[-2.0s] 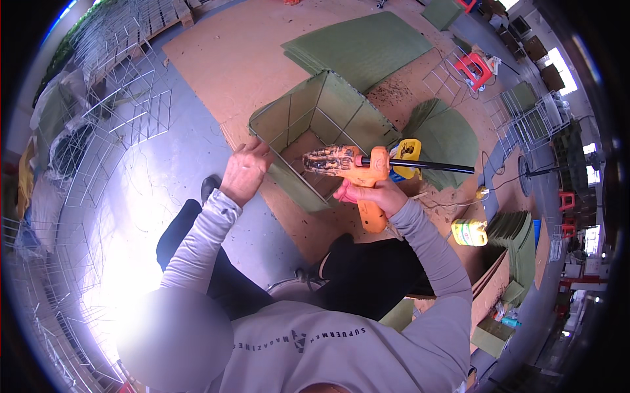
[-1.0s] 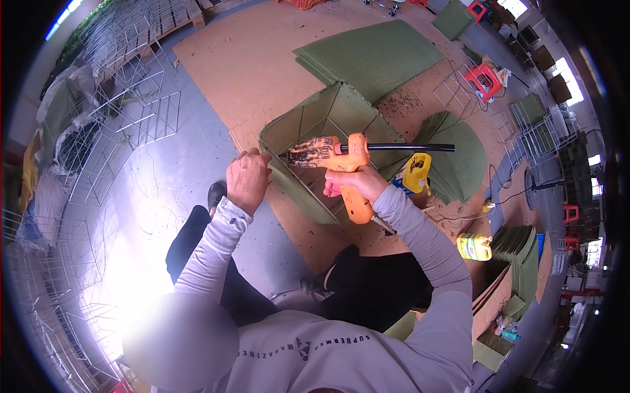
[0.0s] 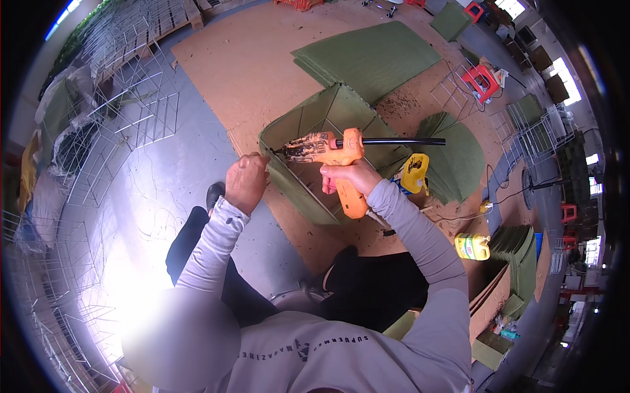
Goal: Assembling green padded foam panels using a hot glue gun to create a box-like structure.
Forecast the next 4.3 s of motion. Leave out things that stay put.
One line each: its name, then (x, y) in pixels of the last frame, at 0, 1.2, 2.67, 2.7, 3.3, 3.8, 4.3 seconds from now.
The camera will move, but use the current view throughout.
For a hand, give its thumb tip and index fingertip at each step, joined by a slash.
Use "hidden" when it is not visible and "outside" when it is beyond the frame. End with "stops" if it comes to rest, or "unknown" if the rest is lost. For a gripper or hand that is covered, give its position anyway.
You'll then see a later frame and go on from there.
orange hot glue gun: (336, 155) (342, 164) (352, 174) (351, 174) (364, 185) (365, 185) (357, 182)
right hand: (324, 168)/(322, 165) (328, 182)/(331, 161) (338, 193)/(343, 172) (339, 194)/(343, 172) (350, 204)/(352, 192) (351, 202)/(352, 191) (342, 200)/(344, 186)

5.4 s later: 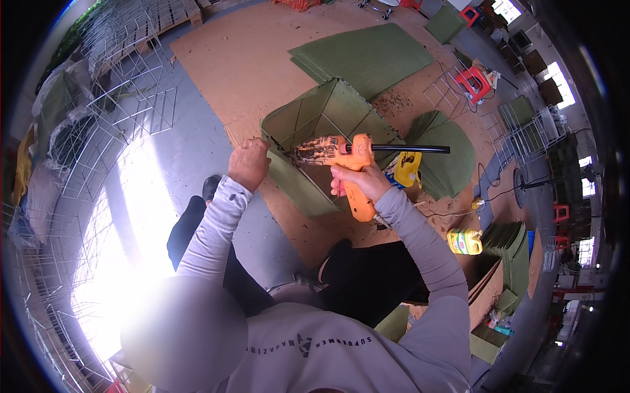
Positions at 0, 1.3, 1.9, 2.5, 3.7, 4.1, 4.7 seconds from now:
orange hot glue gun: (345, 158) (360, 175) (365, 178) (370, 184) (379, 194) (384, 195) (385, 195)
left hand: (267, 160)/(267, 150) (289, 187)/(292, 175) (290, 189)/(294, 175) (293, 194)/(297, 179) (299, 199)/(304, 186) (300, 200)/(306, 188) unknown
right hand: (335, 169)/(336, 166) (348, 179)/(348, 180) (354, 184)/(354, 186) (359, 190)/(358, 195) (368, 202)/(367, 206) (374, 202)/(373, 206) (373, 201)/(373, 204)

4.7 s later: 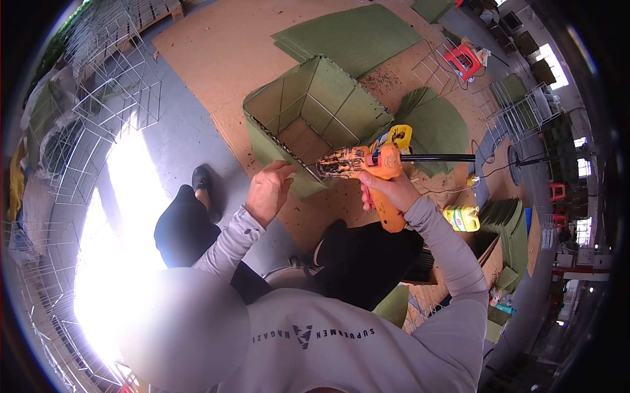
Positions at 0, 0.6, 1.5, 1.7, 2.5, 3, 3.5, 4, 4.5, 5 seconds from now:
orange hot glue gun: (373, 168) (363, 163) (375, 170) (375, 171) (381, 175) (383, 177) (383, 168) (354, 137) (384, 162) (392, 180)
green fabric-covered wire box: (315, 122) (315, 122) (313, 119) (313, 121) (311, 117) (311, 117) (309, 117) (309, 119) (307, 111) (321, 131)
right hand: (361, 175)/(362, 179) (353, 172)/(355, 177) (363, 180)/(365, 184) (361, 181)/(363, 185) (371, 184)/(372, 188) (373, 185)/(372, 189) (372, 177)/(379, 185) (348, 148)/(367, 158) (374, 174)/(386, 180) (382, 195)/(388, 195)

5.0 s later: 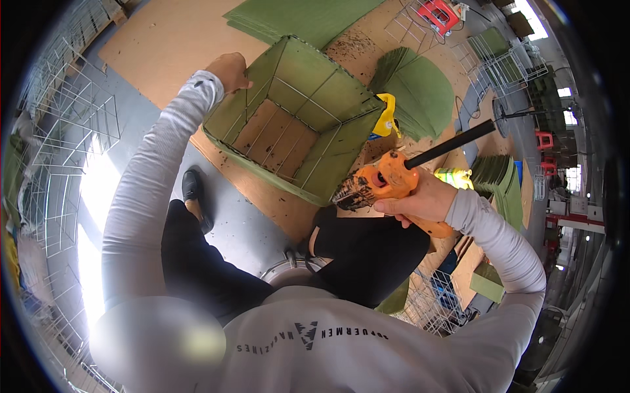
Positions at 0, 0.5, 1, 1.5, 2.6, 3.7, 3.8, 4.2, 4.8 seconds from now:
orange hot glue gun: (386, 183) (413, 232) (417, 246) (419, 252) (419, 237) (422, 212) (418, 211) (406, 210) (420, 219)
green fabric-covered wire box: (292, 120) (316, 139) (311, 155) (307, 163) (302, 159) (291, 152) stops
left hand: (252, 84)/(236, 79) (274, 95)/(269, 92) (255, 146)/(242, 147) (252, 159)/(242, 162) (254, 160)/(243, 159) (258, 159)/(247, 161) (256, 161)/(248, 161) (250, 164)/(251, 162) (250, 156)/(251, 153)
right hand: (376, 206)/(382, 199) (403, 252)/(407, 243) (404, 266)/(412, 252) (405, 271)/(413, 257) (406, 259)/(416, 250) (409, 230)/(417, 220) (407, 228)/(416, 220) (399, 222)/(414, 216) (406, 239)/(422, 229)

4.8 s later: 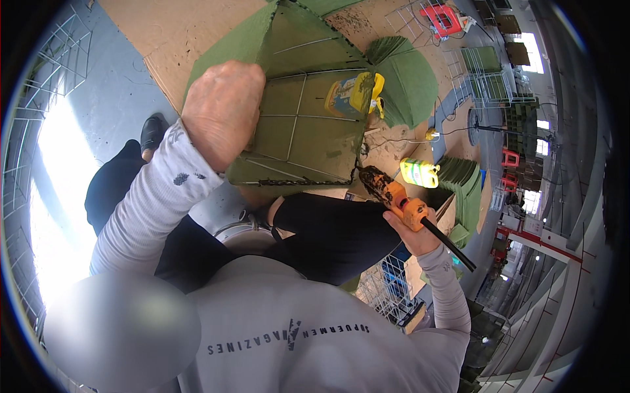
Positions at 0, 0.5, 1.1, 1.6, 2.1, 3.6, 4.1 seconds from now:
orange hot glue gun: (399, 200) (401, 214) (395, 221) (395, 223) (377, 212) (383, 187) (437, 156)
green fabric-covered wire box: (281, 98) (286, 111) (297, 119) (295, 117) (297, 113) (280, 89) (254, 78)
left hand: (240, 95)/(242, 92) (239, 103)/(234, 102) (245, 100)/(233, 101) (246, 99)/(234, 100) (239, 92)/(227, 90) (214, 69)/(201, 67) (184, 54)/(177, 47)
right hand: (383, 219)/(399, 212) (388, 230)/(395, 225) (384, 236)/(387, 234) (382, 238)/(387, 228) (369, 231)/(373, 225) (379, 203)/(379, 202) (443, 163)/(418, 159)

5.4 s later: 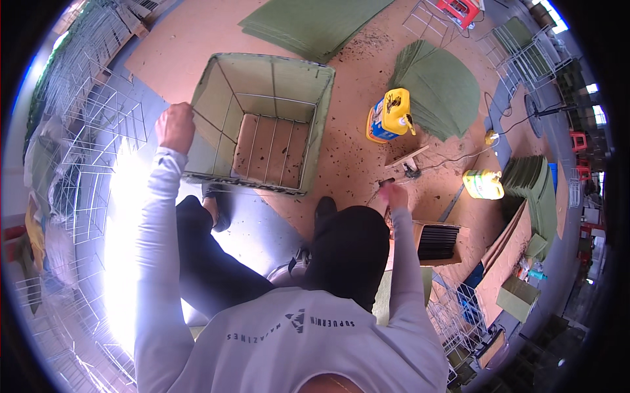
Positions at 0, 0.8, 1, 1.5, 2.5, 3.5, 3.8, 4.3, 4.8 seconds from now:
green fabric-covered wire box: (260, 125) (249, 115) (249, 115) (249, 115) (254, 115) (255, 126) (259, 124) (259, 117) (263, 113)
left hand: (188, 116)/(187, 116) (174, 112)/(169, 103) (183, 117)/(179, 105) (391, 157)/(378, 25) (263, 192)/(253, 168) (281, 230)/(288, 214) (284, 210)/(289, 196) (285, 200)/(286, 187) (286, 194)/(290, 187)
right hand: (385, 184)/(382, 188) (408, 116)/(406, 126) (405, 120)/(405, 129) (360, 6)/outside (326, 74)/(328, 58) (321, 207)/(313, 198) (315, 201)/(304, 189) (310, 189)/(299, 177) (313, 178)/(312, 174)

